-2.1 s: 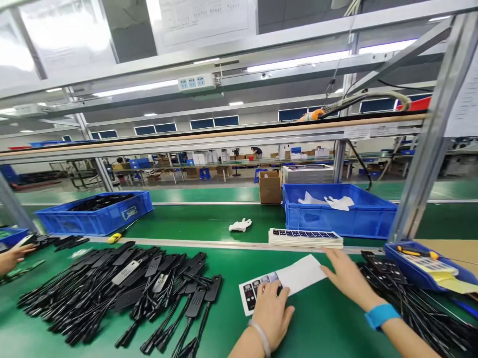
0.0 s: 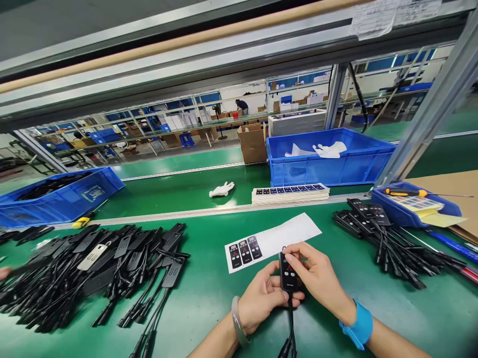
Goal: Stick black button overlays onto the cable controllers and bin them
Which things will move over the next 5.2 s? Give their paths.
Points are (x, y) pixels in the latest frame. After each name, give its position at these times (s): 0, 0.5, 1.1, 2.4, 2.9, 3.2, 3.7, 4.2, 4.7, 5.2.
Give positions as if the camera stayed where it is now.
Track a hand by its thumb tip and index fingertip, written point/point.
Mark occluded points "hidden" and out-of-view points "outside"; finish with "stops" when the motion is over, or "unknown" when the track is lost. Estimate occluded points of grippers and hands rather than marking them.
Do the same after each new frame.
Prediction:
black button overlay: (288, 271) (289, 272) (289, 269) (276, 261) (317, 241) (339, 230) stops
black button overlay: (255, 248) (255, 248) (255, 248) (255, 248) (255, 248) (254, 247) (276, 257) (276, 268) (283, 254) (292, 258)
black cable controller: (288, 272) (289, 273) (289, 270) (276, 262) (317, 241) (339, 230) stops
black cable controller: hidden hidden hidden hidden hidden hidden hidden (157, 244) (181, 230) (274, 265)
left hand: (297, 298)/(291, 267) (299, 292)/(294, 268) (299, 292)/(293, 269) (278, 261)/(275, 250) (276, 283)/(285, 273) (241, 262)/(248, 254) (187, 239)/(188, 224) (170, 242)/(159, 245) (190, 231)/(188, 224) (288, 282)/(279, 254)
right hand: (287, 255)/(283, 257) (289, 255)/(282, 256) (289, 255)/(286, 247) (278, 265)/(269, 248) (329, 232)/(321, 220) (262, 237)/(257, 238) (286, 250)/(289, 248) (283, 262)/(286, 263) (292, 247)/(292, 246) (297, 244)/(299, 246)

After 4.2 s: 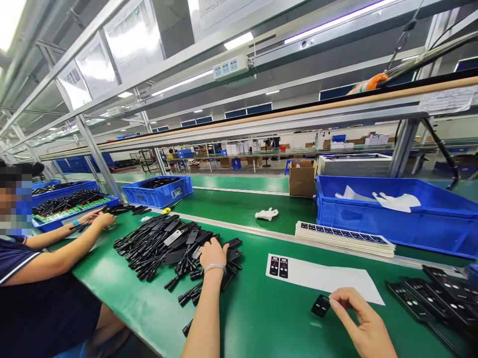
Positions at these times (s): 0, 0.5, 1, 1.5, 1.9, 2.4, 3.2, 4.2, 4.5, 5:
black button overlay: (321, 305) (331, 292) (342, 301) (341, 306) (335, 314) (337, 316) (322, 304) (398, 285) (407, 293) (407, 293)
black cable controller: (217, 242) (239, 236) (321, 300) (328, 309) (332, 315) (334, 316) (322, 305) (398, 287) (407, 293) (407, 293)
left hand: (225, 244)/(216, 244) (245, 239)/(242, 234) (336, 322)/(325, 293) (342, 337)/(330, 301) (343, 342)/(334, 306) (347, 333)/(337, 307) (319, 295)/(326, 297) (325, 306)/(333, 305) (326, 316)/(328, 293) (336, 332)/(328, 284)
right hand: (330, 301)/(333, 306) (343, 289)/(342, 290) (349, 287)/(351, 292) (347, 288)/(349, 294) (337, 295)/(339, 301) (336, 295)/(339, 303) (319, 322)/(322, 280) (411, 298)/(401, 283) (350, 282)/(340, 270) (287, 268)/(287, 263)

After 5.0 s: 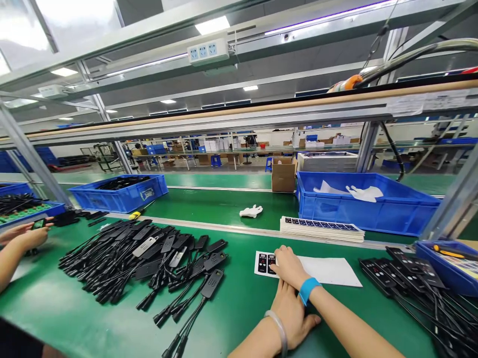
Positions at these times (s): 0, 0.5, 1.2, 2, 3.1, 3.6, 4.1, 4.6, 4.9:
black button overlay: (271, 264) (290, 258) (333, 289) (328, 301) (329, 302) (332, 302) (329, 304) stops
black cable controller: (212, 283) (212, 283) (283, 269) (324, 305) (325, 306) stops
left hand: (325, 322)/(315, 276) (293, 289)/(289, 258) (294, 269)/(284, 267) (337, 323)/(322, 302) (338, 323)/(323, 302) stops
right hand: (275, 265)/(275, 260) (301, 256)/(301, 257) (345, 277)/(342, 285) (328, 287)/(333, 293) (331, 285)/(335, 292) (336, 284)/(339, 289) (330, 287)/(334, 293) (330, 287)/(335, 295) (328, 288)/(331, 277)

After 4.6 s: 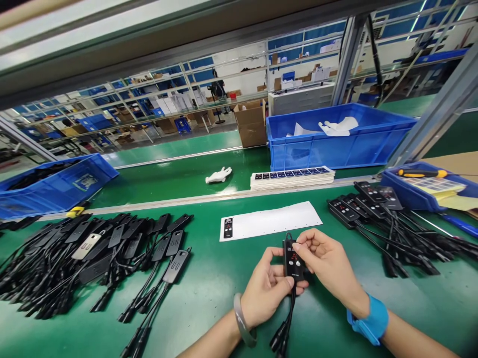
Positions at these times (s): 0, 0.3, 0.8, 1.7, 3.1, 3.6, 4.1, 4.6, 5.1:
black button overlay: (294, 260) (293, 260) (282, 253) (342, 210) stops
black button overlay: (228, 229) (228, 229) (228, 229) (228, 229) (239, 216) (306, 228) (301, 238) (309, 250) (295, 261)
black cable controller: (292, 261) (292, 261) (282, 254) (342, 210) stops
black cable controller: (176, 266) (176, 266) (176, 266) (176, 266) (176, 266) (225, 258) (278, 251) (280, 251) (294, 262)
left hand: (303, 276)/(290, 260) (301, 278)/(287, 261) (279, 249)/(278, 252) (292, 264)/(278, 234) unknown
right hand: (293, 243)/(299, 248) (292, 243)/(297, 229) (285, 259)/(278, 230) (305, 214)/(295, 205) (257, 210)/(256, 213) (319, 221)/(318, 226) (314, 229)/(314, 234) (313, 232)/(315, 237) (297, 247)/(299, 248)

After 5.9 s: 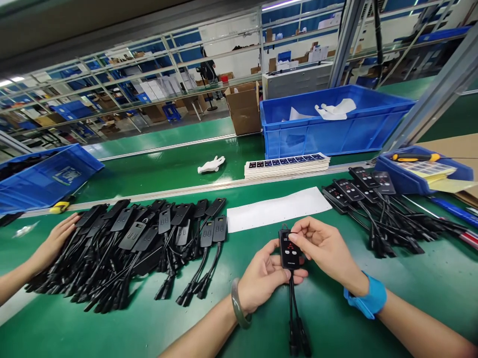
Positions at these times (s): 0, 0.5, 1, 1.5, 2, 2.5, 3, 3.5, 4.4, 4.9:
white overlay backing sheet: (278, 209) (278, 209) (278, 209) (278, 209) (278, 209) (278, 209) (287, 187) (302, 76) hidden hidden
black button overlay: (290, 249) (291, 249) (292, 250) (283, 246) (278, 243) (331, 188) (340, 200) stops
black cable controller: (288, 250) (289, 250) (291, 250) (283, 247) (279, 246) (331, 190) (340, 200) stops
white sheet of black overlays: (286, 161) (286, 161) (286, 161) (286, 161) (286, 161) (286, 161) (286, 161) (286, 161) (270, 175) (316, 283)
left hand: (301, 271)/(293, 246) (300, 267)/(293, 244) (301, 266)/(296, 244) (278, 242)/(290, 243) (283, 242)/(282, 234) (288, 255)/(285, 229) (293, 272)/(293, 239) unknown
right hand: (290, 235)/(293, 236) (288, 235)/(293, 236) (288, 234)/(293, 235) (280, 249)/(280, 223) (283, 241)/(274, 223) (335, 199)/(326, 184) (296, 175)/(289, 177) (317, 93)/(305, 102) (279, 179)/(265, 176) (285, 304)/(270, 293)

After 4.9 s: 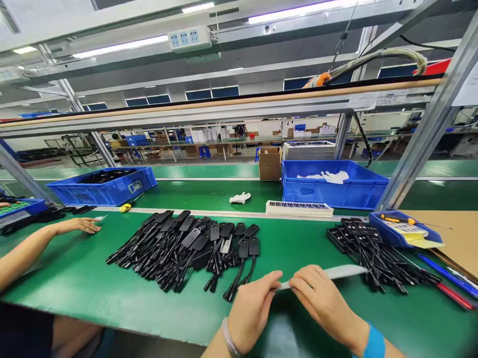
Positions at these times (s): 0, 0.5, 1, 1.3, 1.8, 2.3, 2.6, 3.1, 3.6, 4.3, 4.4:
white sheet of black overlays: (317, 277) (330, 334) (327, 328) (332, 330) (329, 332) (327, 332) (319, 324) (315, 316) (309, 314) (306, 309) (306, 308)
left hand: (271, 290)/(282, 275) (263, 346)/(269, 356) (264, 343)/(264, 346) (287, 334)/(279, 329) (285, 325)/(277, 321) (300, 331)/(289, 328) (297, 326)/(288, 322) (296, 323)/(288, 320) (295, 321)/(288, 320) (295, 319)/(288, 319) (294, 317)/(287, 317)
right hand: (297, 289)/(287, 284) (295, 343)/outside (296, 337)/(293, 348) (287, 328)/(291, 339) outside/(310, 350) (304, 324)/(304, 336) (316, 326)/(320, 337) (326, 323)/(327, 331) (342, 330)/(343, 331) (346, 312)/(348, 317) (342, 305)/(345, 311)

